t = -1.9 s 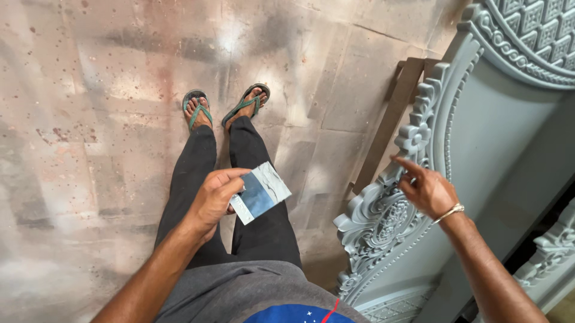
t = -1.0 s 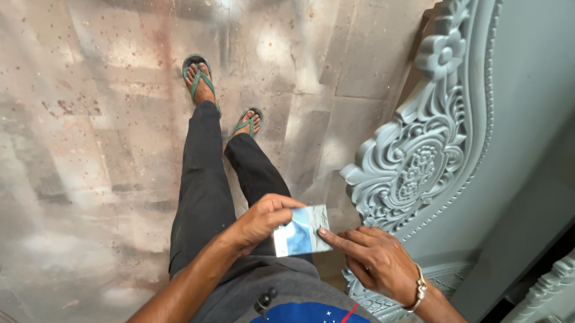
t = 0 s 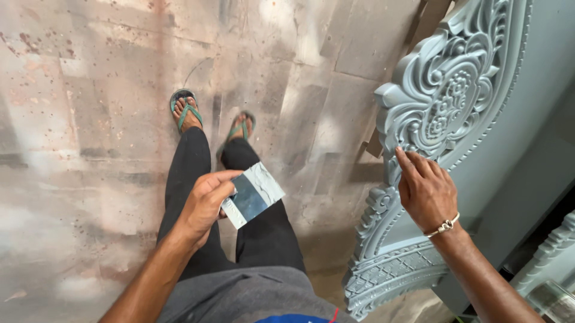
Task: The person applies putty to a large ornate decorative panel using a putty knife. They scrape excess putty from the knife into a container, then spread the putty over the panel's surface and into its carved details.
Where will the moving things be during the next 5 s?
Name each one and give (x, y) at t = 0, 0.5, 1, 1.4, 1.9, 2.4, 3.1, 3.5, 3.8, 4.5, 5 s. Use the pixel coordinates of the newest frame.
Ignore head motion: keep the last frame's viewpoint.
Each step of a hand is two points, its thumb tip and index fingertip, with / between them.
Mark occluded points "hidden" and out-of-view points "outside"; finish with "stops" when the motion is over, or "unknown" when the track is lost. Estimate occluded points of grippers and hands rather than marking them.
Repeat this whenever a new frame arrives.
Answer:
metal putty knife: (252, 195) (289, 207) (315, 251) (305, 225) (302, 226) (316, 260) (290, 241) (280, 254) (275, 270) (271, 283) (281, 289)
left hand: (235, 185)/(252, 179) (274, 200)/(286, 192) (304, 242)/(323, 235) (291, 219)/(303, 210) (287, 220)/(300, 213) (306, 250)/(322, 242) (278, 237)/(290, 228) (268, 246)/(281, 239) (263, 262)/(278, 256) (257, 279)/(269, 270) (268, 287)/(280, 277)
right hand: (405, 173)/(399, 147) (414, 189)/(395, 171) (372, 267)/(350, 246) (383, 225)/(369, 211) (402, 201)/(389, 186) (351, 272)/(339, 249) (350, 291)/(327, 271) (361, 275)/(349, 251) (374, 270)/(354, 247) (379, 271)/(361, 253) (382, 275)/(369, 261)

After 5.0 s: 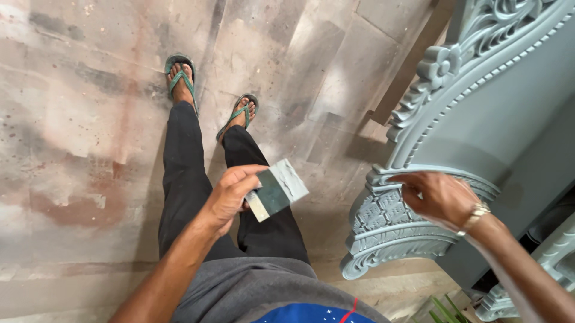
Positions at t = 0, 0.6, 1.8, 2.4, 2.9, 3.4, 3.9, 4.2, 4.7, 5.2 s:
metal putty knife: (276, 189) (328, 223) (297, 234) (300, 240) (345, 276) (325, 320) outside outside outside (534, 321)
left hand: (259, 182)/(277, 176) (316, 212)/(333, 203) (278, 232)/(290, 217) (282, 237)/(293, 222) (331, 270)/(348, 256) (312, 314)/(323, 295) outside outside outside outside
right hand: (413, 191)/(393, 178) (390, 237)/(371, 205) (373, 214)/(355, 195) (372, 217)/(357, 200) (374, 297)/(358, 274) outside/(356, 317) outside outside outside outside/(519, 322)

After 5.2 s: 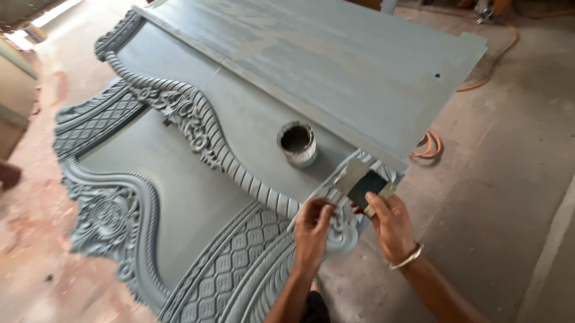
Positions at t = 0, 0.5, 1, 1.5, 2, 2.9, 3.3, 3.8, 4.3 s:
metal putty knife: (364, 187) (307, 131) (322, 137) (352, 124) (343, 127) (366, 146) (488, 218) outside outside
open can of grey putty: (297, 144) (300, 142) (304, 142) (304, 139) (302, 138) (353, 155) (456, 220) outside outside
left hand: (334, 198)/(333, 193) (313, 138)/(264, 122) (311, 139)/(267, 124) (311, 135)/(266, 122) (310, 133)/(265, 119) (360, 165)/(317, 137) (476, 242)/(434, 197) outside outside
right hand: (372, 194)/(368, 201) (326, 141)/(307, 125) (343, 146)/(322, 134) (356, 128)/(352, 128) (343, 129)/(338, 128) (381, 162)/(368, 134) (512, 254)/(497, 213) outside outside

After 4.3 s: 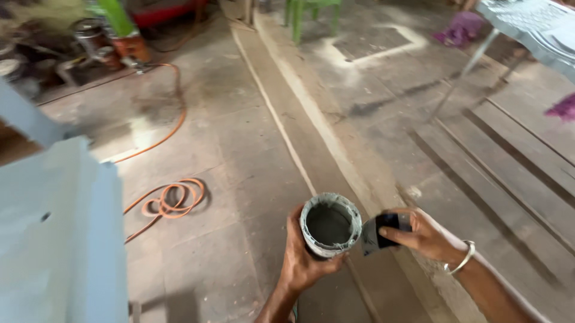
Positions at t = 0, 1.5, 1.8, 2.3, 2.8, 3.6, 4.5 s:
metal putty knife: (385, 231) outside outside outside outside outside (569, 47)
open can of grey putty: (330, 225) outside outside outside outside outside (542, 1)
left hand: (346, 252)/(306, 203) outside outside outside outside outside/(573, 21) (538, 22)/(524, 2)
right hand: (386, 229)/(379, 223) outside outside outside outside outside outside/(568, 46)

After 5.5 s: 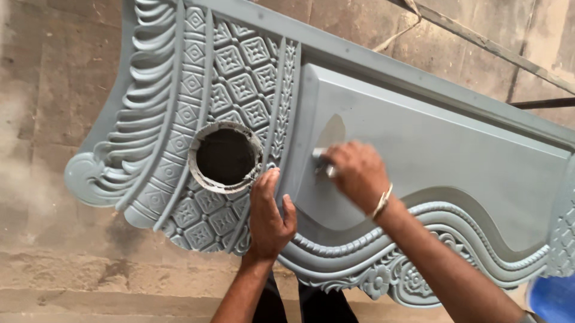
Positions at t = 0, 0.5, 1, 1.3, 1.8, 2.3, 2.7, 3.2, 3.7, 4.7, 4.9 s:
metal putty knife: (323, 162) (328, 193) (334, 165) (340, 223) (350, 237) (346, 218) (448, 184) (454, 182) (359, 222) (487, 189) (513, 168)
left hand: (285, 195)/(275, 172) (284, 193)/(273, 170) (285, 191)/(274, 168) (285, 190)/(273, 166) (285, 193)/(276, 170) (284, 195)/(275, 173) (281, 198)/(271, 175) (282, 198)/(273, 175) (288, 197)/(281, 174) (427, 199)/(436, 184) (440, 176)/(452, 162)
right hand: (333, 172)/(326, 155) (347, 205)/(326, 186) (339, 179)/(335, 159) (348, 228)/(336, 215) (361, 250)/(350, 226) (351, 227)/(347, 208) (453, 191)/(452, 170) (456, 186)/(450, 169) (366, 230)/(364, 214) (491, 198)/(491, 176) (514, 170)/(518, 160)

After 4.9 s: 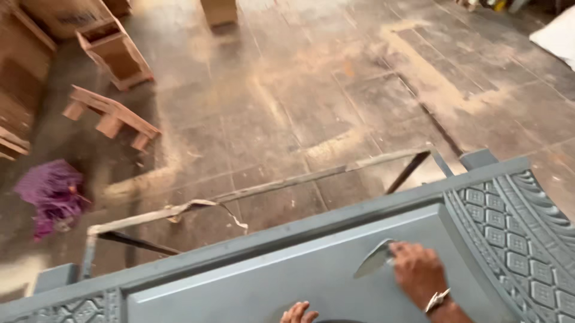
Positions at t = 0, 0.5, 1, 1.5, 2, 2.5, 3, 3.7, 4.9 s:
metal putty knife: (389, 253) (343, 282) (438, 256) (400, 288) (381, 266) (405, 294) (415, 291) (409, 271) (358, 218)
left hand: (314, 309)/(310, 289) (329, 306)/(328, 286) outside/(347, 303) outside/(342, 306) outside/(328, 311) outside/(309, 312) outside/(308, 313) (318, 314)/(309, 286) (331, 238)/(319, 218)
right hand: (391, 255)/(388, 242) (354, 281)/(355, 284) (434, 251)/(419, 230) (404, 300)/(385, 269) (375, 261)/(376, 253) (411, 306)/(401, 280) (413, 302)/(411, 285) (411, 274)/(402, 258) (358, 221)/(355, 209)

